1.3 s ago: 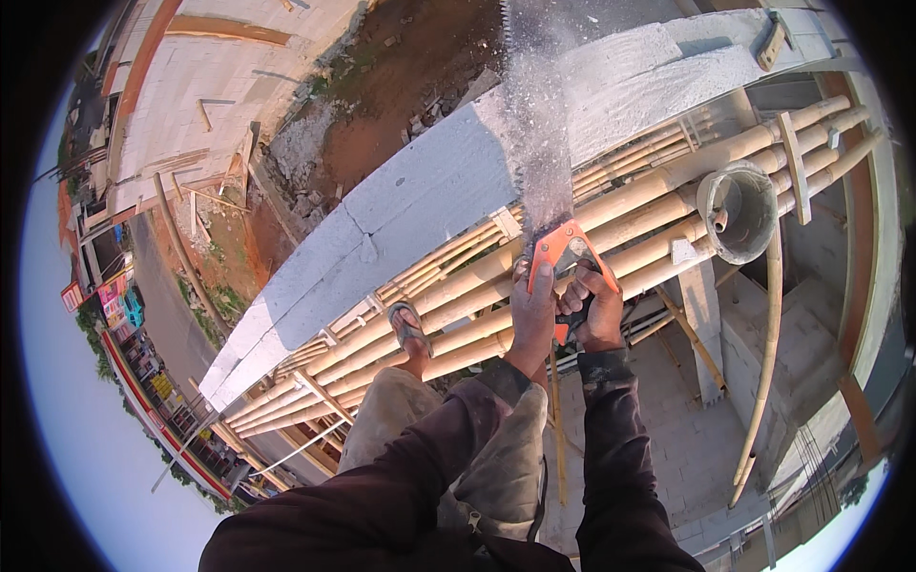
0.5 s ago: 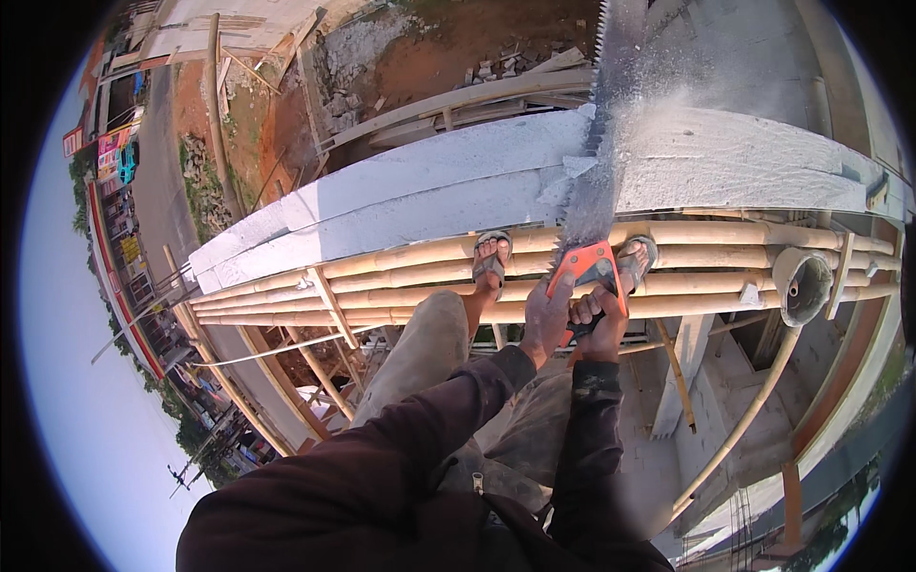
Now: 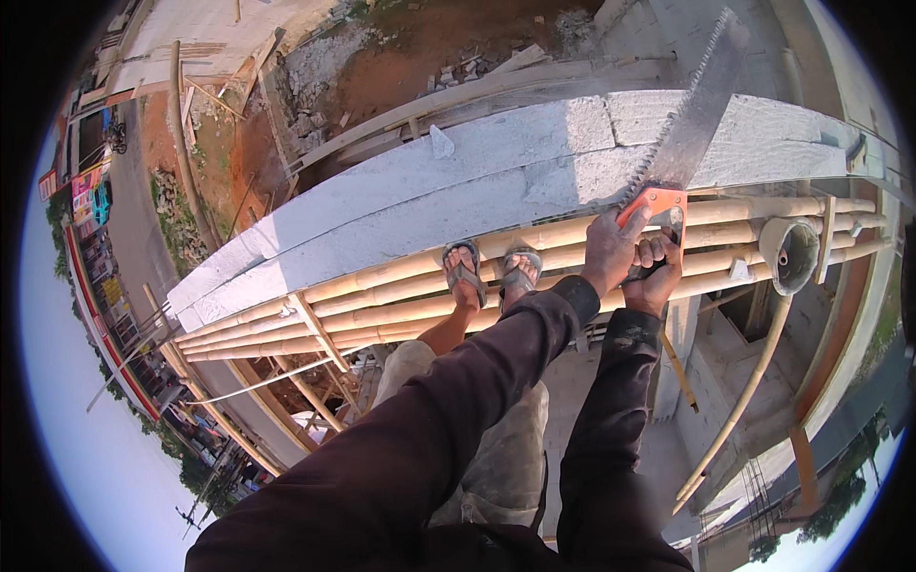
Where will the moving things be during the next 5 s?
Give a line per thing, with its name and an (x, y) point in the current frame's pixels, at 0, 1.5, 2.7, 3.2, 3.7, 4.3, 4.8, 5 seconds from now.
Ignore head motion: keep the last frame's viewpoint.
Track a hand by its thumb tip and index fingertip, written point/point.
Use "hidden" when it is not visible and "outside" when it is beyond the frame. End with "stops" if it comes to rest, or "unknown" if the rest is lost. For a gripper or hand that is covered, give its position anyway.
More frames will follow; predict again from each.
hand saw with orange handle: (681, 146) (650, 183) (516, 188) (392, 249) (383, 255) (450, 242) (439, 234) (370, 263)
left hand: (644, 210)/(636, 223) (591, 250)/(590, 258) (470, 266)/(487, 272) (352, 315)/(366, 318) (344, 315)/(358, 310) (397, 296)/(406, 301) (389, 283)/(389, 294) (335, 322)/(351, 314)
right hand: (666, 239)/(664, 227) (611, 277)/(614, 268) (512, 286)/(517, 273) (373, 336)/(379, 323) (358, 340)/(363, 325) (421, 317)/(429, 299) (412, 304)/(423, 288) (352, 347)/(358, 331)

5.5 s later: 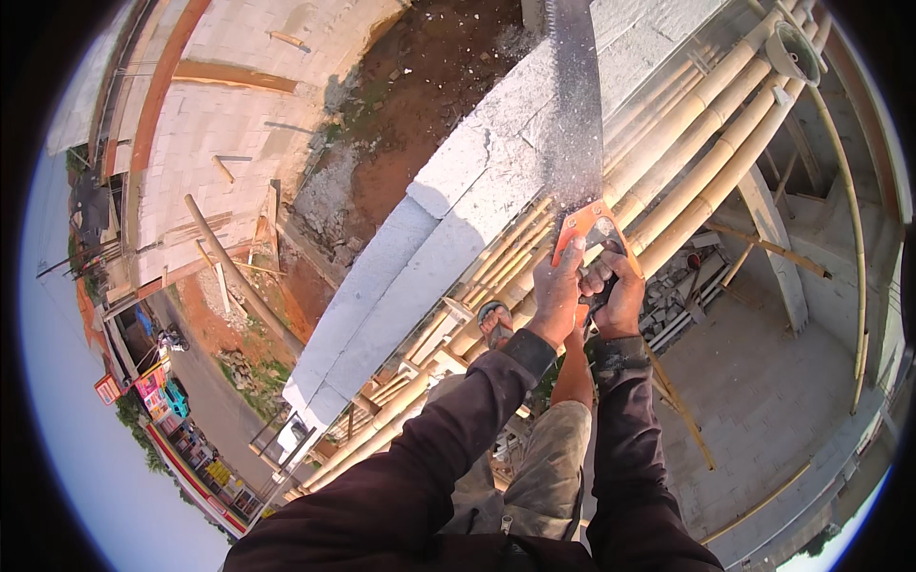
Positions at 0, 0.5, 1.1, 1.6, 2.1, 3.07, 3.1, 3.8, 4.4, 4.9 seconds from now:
hand saw with orange handle: (577, 136) (604, 100) (665, 58) (649, 72) (597, 94) (492, 239) (488, 247) (500, 162) (460, 252) (432, 275)
left hand: (579, 235)/(585, 245) (601, 188)/(606, 207) (657, 118)/(658, 140) (638, 156)/(637, 178) (603, 186)/(611, 207) (516, 303)/(541, 308) (507, 320)/(534, 322) (508, 256)/(531, 270) (483, 337)/(502, 347) (458, 368)/(483, 376)
right hand: (609, 255)/(604, 242) (630, 206)/(630, 214) (681, 141)/(676, 131) (667, 177)/(659, 164) (637, 209)/(632, 203) (559, 314)/(556, 310) (553, 330)/(550, 328) (555, 265)/(547, 259) (516, 346)/(514, 349) (501, 366)/(497, 361)

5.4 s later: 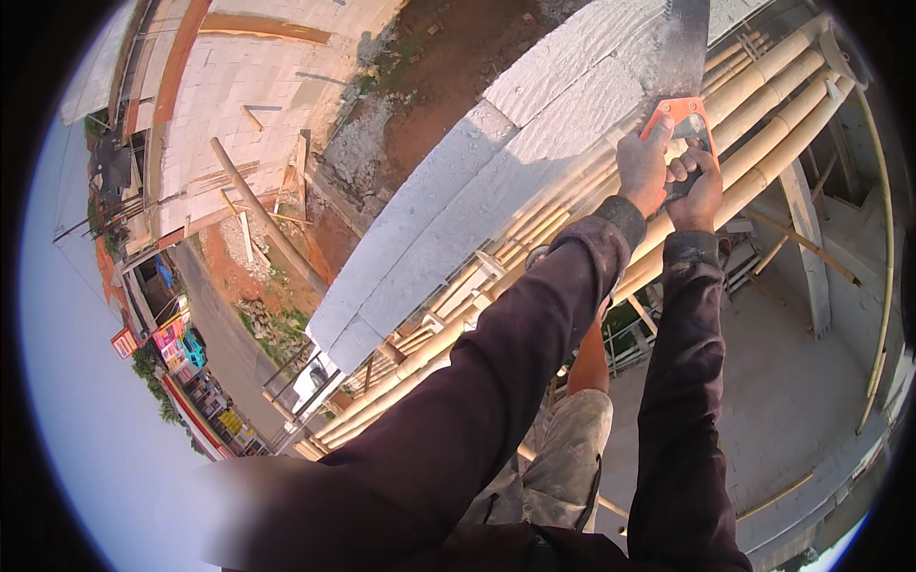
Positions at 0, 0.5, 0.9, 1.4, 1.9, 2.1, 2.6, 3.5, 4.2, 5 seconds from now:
hand saw with orange handle: (681, 54) (554, 143) (459, 215) (442, 240) (482, 199) (443, 241) (407, 280) (391, 274) (422, 313) (537, 351)
left hand: (663, 120)/(664, 143) (552, 237)/(567, 260) (486, 300)/(509, 310) (463, 320)/(488, 320) (500, 300)/(515, 293) (468, 333)/(488, 328) (450, 353)/(476, 355) (379, 349)/(408, 337) (449, 363)/(453, 348) (451, 390)/(458, 381)
right hand: (691, 152)/(686, 137) (598, 256)/(591, 248) (533, 306)/(530, 307) (506, 324)/(507, 327) (518, 285)/(518, 288) (487, 315)/(494, 318) (458, 336)/(463, 339) (496, 346)/(477, 300) (419, 228)/(397, 252) (584, 227)/(525, 232)

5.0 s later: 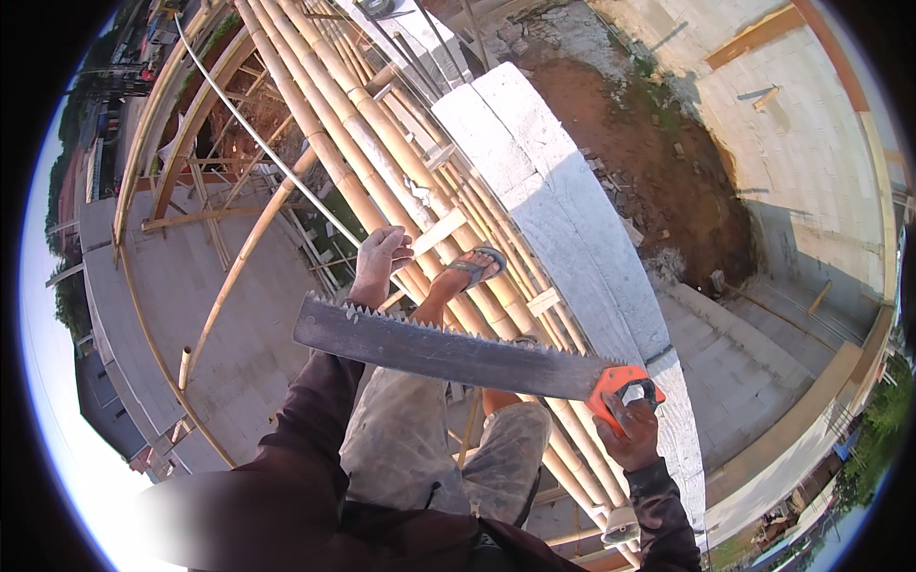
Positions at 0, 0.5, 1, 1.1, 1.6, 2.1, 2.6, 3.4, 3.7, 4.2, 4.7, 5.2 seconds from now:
hand saw with orange handle: (487, 365) (559, 179) (547, 191) (586, 233) (650, 426) (637, 408) (636, 393) (656, 461) (639, 408) (651, 506) (648, 481) (652, 538)
left hand: (397, 231)/(403, 232) (428, 211)/(430, 216) (442, 137)/(451, 108) (470, 138)/(487, 103) (554, 311)/(567, 300) (568, 386)/(554, 372) (555, 359)/(549, 340) (572, 270)/(576, 247) (617, 290)/(623, 272) (603, 362)/(645, 337) (600, 349)/(625, 308) (649, 511)/(640, 498)
right hand: (599, 423)/(607, 395) (502, 276)/(501, 259) (492, 269)/(503, 265) (516, 313)/(521, 308) (591, 428)/(588, 419) (591, 404)/(582, 396) (597, 391)/(584, 384) (627, 455)/(618, 447) (591, 441)/(591, 432) (630, 505)/(620, 497) (611, 504)/(604, 496) (635, 539)/(626, 531)

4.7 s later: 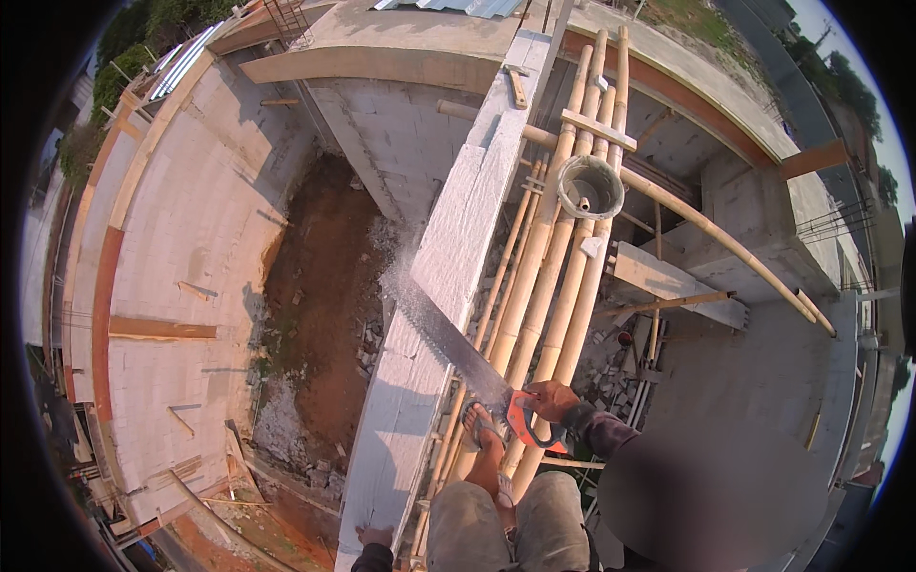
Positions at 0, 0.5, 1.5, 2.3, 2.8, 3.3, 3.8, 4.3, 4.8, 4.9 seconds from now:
hand saw with orange handle: (469, 360) (545, 231) (516, 175) (509, 195) (512, 190) (513, 174) (489, 190) (490, 195) (521, 135) (513, 163)
left hand: (397, 529)/(366, 522) (491, 352)/(494, 354) (527, 236)/(536, 253) (532, 249)/(538, 265) (542, 240)/(550, 252) (545, 222)/(553, 236) (531, 232)/(545, 244) (536, 230)/(539, 244) (529, 176)/(535, 188) (525, 205)/(531, 217)
right hand: (521, 400)/(526, 394) (558, 285)/(559, 299) (537, 207)/(539, 218) (538, 226)/(542, 232) (545, 218)/(547, 224) (544, 200)/(548, 204) (527, 206)/(533, 210) (531, 215)/(531, 216) (538, 162)/(544, 174) (532, 194)/(541, 205)

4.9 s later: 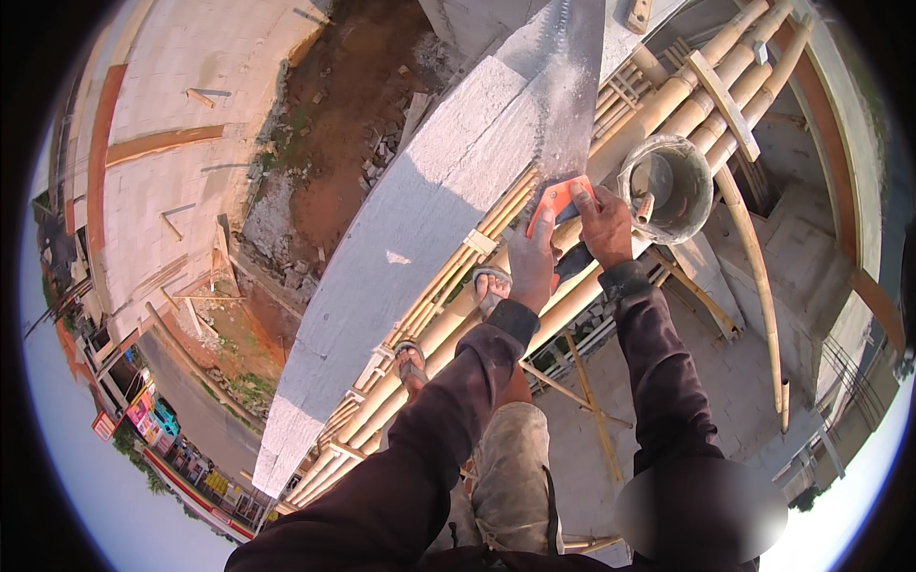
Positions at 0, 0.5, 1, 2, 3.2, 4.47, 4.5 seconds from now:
hand saw with orange handle: (570, 117) (586, 103) (607, 129) (603, 91) (488, 204) (277, 424) (274, 416)
left hand: (546, 209)/(552, 217) (549, 191)/(555, 208) (560, 213)/(571, 223) (569, 173)/(577, 196) (478, 323)/(495, 318) (326, 466)/(342, 470) (321, 465)/(337, 469)
right hand: (572, 189)/(578, 202) (584, 174)/(583, 188) (594, 205)/(596, 208) (602, 162)/(602, 174) (507, 291)/(511, 292) (322, 456)/(335, 445) (317, 455)/(330, 443)

